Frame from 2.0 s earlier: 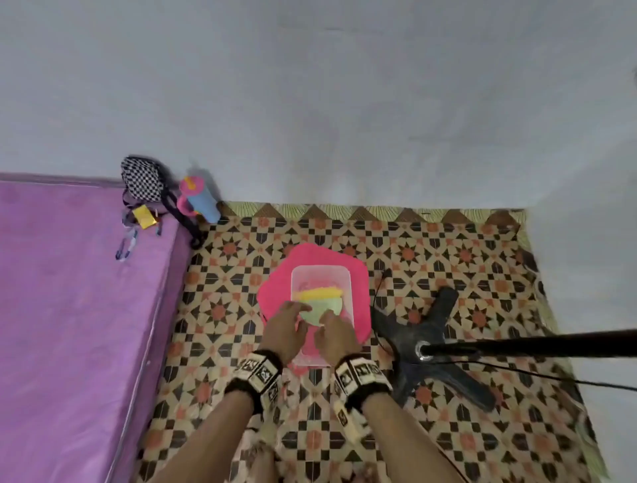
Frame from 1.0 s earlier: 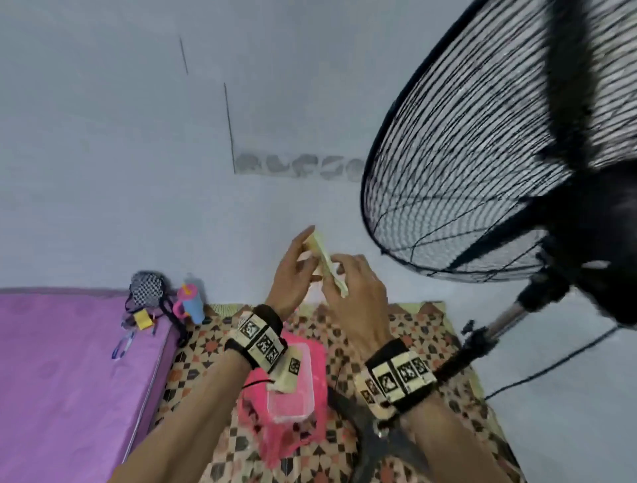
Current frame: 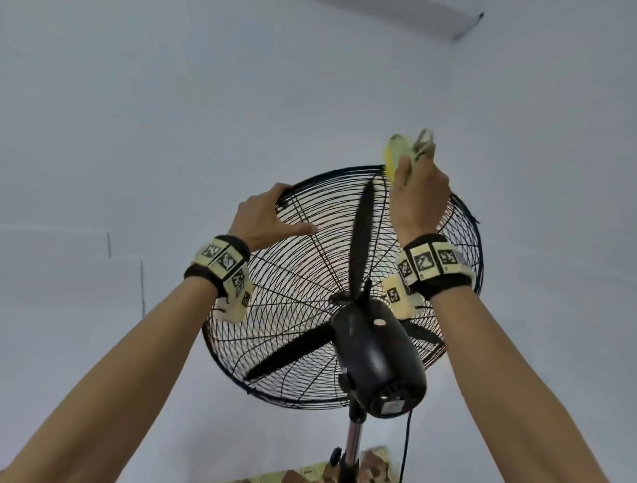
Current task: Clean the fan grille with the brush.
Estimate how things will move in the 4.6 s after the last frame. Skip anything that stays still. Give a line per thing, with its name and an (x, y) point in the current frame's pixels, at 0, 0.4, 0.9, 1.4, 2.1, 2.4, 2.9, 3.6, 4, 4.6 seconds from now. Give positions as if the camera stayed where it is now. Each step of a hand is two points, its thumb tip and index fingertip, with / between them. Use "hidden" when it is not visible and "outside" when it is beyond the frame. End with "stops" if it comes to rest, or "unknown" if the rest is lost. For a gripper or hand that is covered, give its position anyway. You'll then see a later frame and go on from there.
pale green brush with yellow bristles: (401, 154) (283, 187) (293, 172) (320, 167) (340, 186) (361, 173) (375, 186) (332, 220) (335, 230) (355, 233)
left hand: (317, 228)/(292, 188) (321, 232)/(285, 201) (312, 243)/(274, 203) (308, 241)/(274, 203) (301, 242)/(273, 202) (301, 243)/(272, 204) (306, 245)/(273, 203) (303, 246)/(268, 204) (305, 250)/(268, 205) (308, 249)/(271, 206)
right hand: (409, 153)/(417, 148) (295, 190)/(294, 184) (304, 185)/(289, 162) (325, 176)/(320, 152) (321, 215)/(310, 198) (348, 187)/(340, 169) (362, 210)/(358, 198) (338, 242)/(343, 215) (341, 256)/(356, 229) (354, 261)/(369, 231)

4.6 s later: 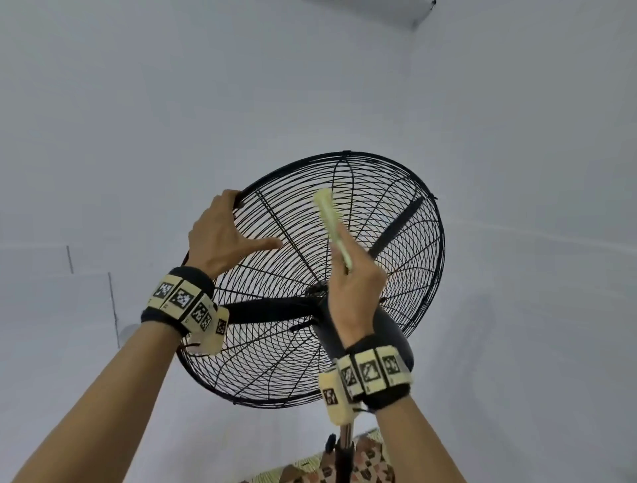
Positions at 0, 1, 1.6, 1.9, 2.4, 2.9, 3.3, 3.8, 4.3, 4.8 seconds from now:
pale green brush with yellow bristles: (330, 219) (324, 248) (324, 251) (349, 252) (325, 261) (312, 271) (319, 279) (337, 270) (353, 275) (324, 278)
right hand: (332, 247)/(344, 216) (331, 275)/(340, 249) (323, 277)/(332, 254) (349, 277)/(360, 257) (330, 288)/(333, 270) (326, 293)/(327, 276) (331, 303)/(332, 290) (346, 297)/(348, 284) (351, 297)/(363, 277) (331, 304)/(336, 283)

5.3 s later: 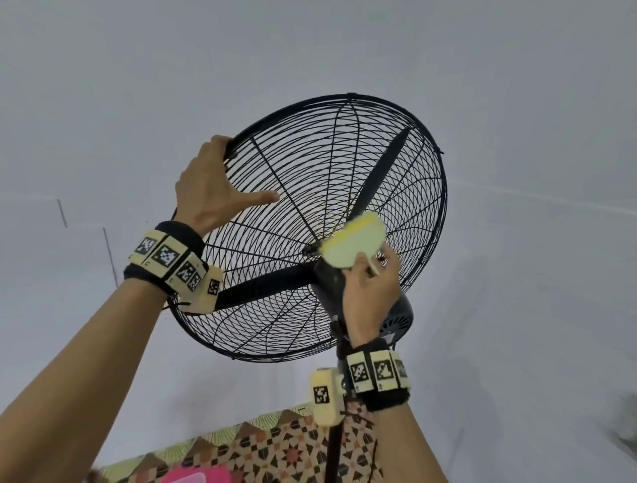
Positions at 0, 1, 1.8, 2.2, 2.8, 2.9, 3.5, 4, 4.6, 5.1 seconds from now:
pale green brush with yellow bristles: (354, 241) (321, 262) (276, 128) (267, 121) (268, 137) (285, 172) (273, 151) (285, 182) (303, 224) (301, 214)
left hand: (281, 192)/(234, 150) (282, 193)/(237, 149) (271, 198)/(227, 154) stops
right hand: (361, 255)/(379, 242) (338, 266)/(348, 252) (264, 71)/(277, 61) (270, 63)/(284, 58) (273, 124)/(273, 102) (287, 152)/(288, 136) (286, 151)/(281, 116) (306, 218)/(298, 178) (311, 248)/(307, 216) (311, 249)/(312, 216)

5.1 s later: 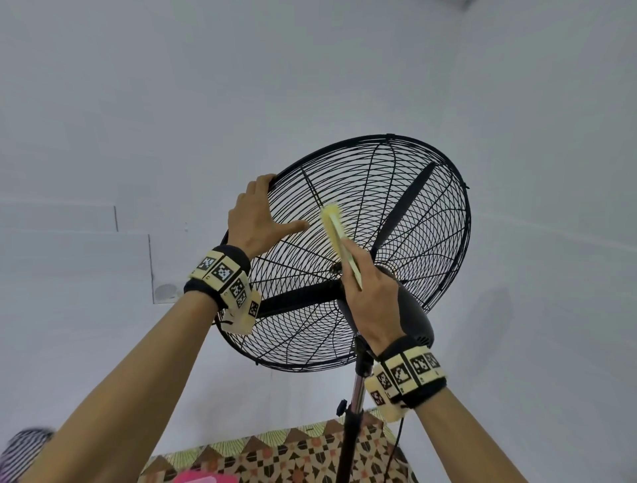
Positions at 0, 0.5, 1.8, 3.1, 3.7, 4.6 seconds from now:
pale green brush with yellow bristles: (336, 235) (341, 245) (353, 250) (341, 242) (289, 157) (275, 176)
left hand: (311, 223)/(273, 180) (308, 224)/(273, 180) (308, 224)/(271, 180) (280, 240)/(250, 198) (268, 266)/(237, 225) (266, 263)/(232, 234)
right hand: (343, 266)/(346, 238) (347, 277)/(345, 254) (358, 271)/(362, 255) (343, 261)/(348, 247) (291, 161)/(294, 140) (279, 197)/(262, 162)

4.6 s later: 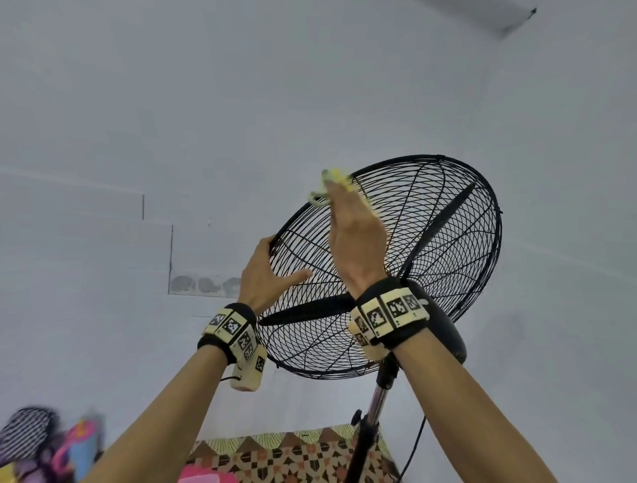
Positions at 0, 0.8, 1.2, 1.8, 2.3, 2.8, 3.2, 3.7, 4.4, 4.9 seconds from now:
pale green brush with yellow bristles: (340, 187) (346, 197) (349, 198) (296, 263) (316, 245) (364, 229) (359, 239) (369, 236) (377, 281) (376, 245)
left hand: (312, 270)/(278, 237) (312, 271)/(278, 239) (314, 272)/(280, 240) (307, 273)/(280, 245) (309, 273)/(279, 242) (313, 273)/(279, 242) (312, 274)/(279, 242) (313, 273)/(280, 242) (350, 219)/(322, 194) (342, 222)/(317, 201)
right hand: (340, 208)/(331, 173) (344, 223)/(339, 192) (344, 225)/(344, 192) (310, 283)/(299, 263) (332, 272)/(330, 249) (364, 261)/(370, 233) (366, 271)/(377, 246) (368, 268)/(380, 241) (393, 280)/(396, 273) (390, 278)/(397, 259)

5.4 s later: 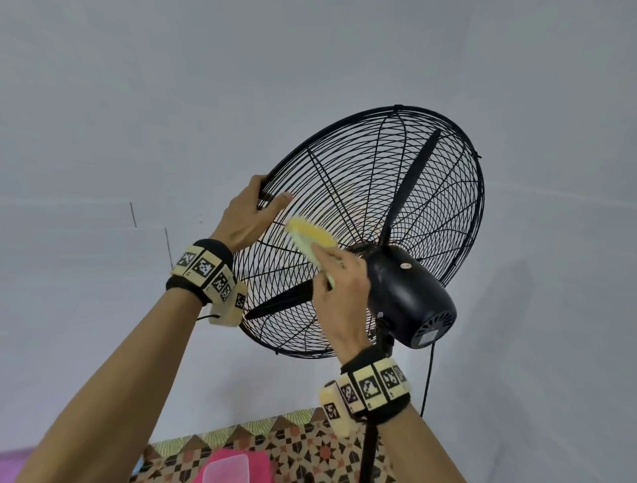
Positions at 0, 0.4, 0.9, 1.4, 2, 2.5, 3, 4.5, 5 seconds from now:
pale green brush with yellow bristles: (313, 239) (308, 244) (346, 228) (344, 240) (325, 265) (356, 249) (359, 241) (360, 253) (322, 234)
left hand: (288, 191)/(274, 181) (292, 195)/(273, 182) (297, 198)/(275, 184) (303, 207)/(273, 182) (298, 209)/(270, 184) (301, 208)/(274, 184) (302, 207)/(274, 185) (300, 210)/(272, 185) (291, 242)/(256, 205)
right hand: (322, 271)/(320, 240) (317, 279)/(314, 243) (347, 265)/(352, 233) (342, 277)/(346, 243) (333, 295)/(330, 264) (361, 280)/(363, 252) (358, 276)/(361, 247) (369, 279)/(371, 258) (334, 255)/(345, 225)

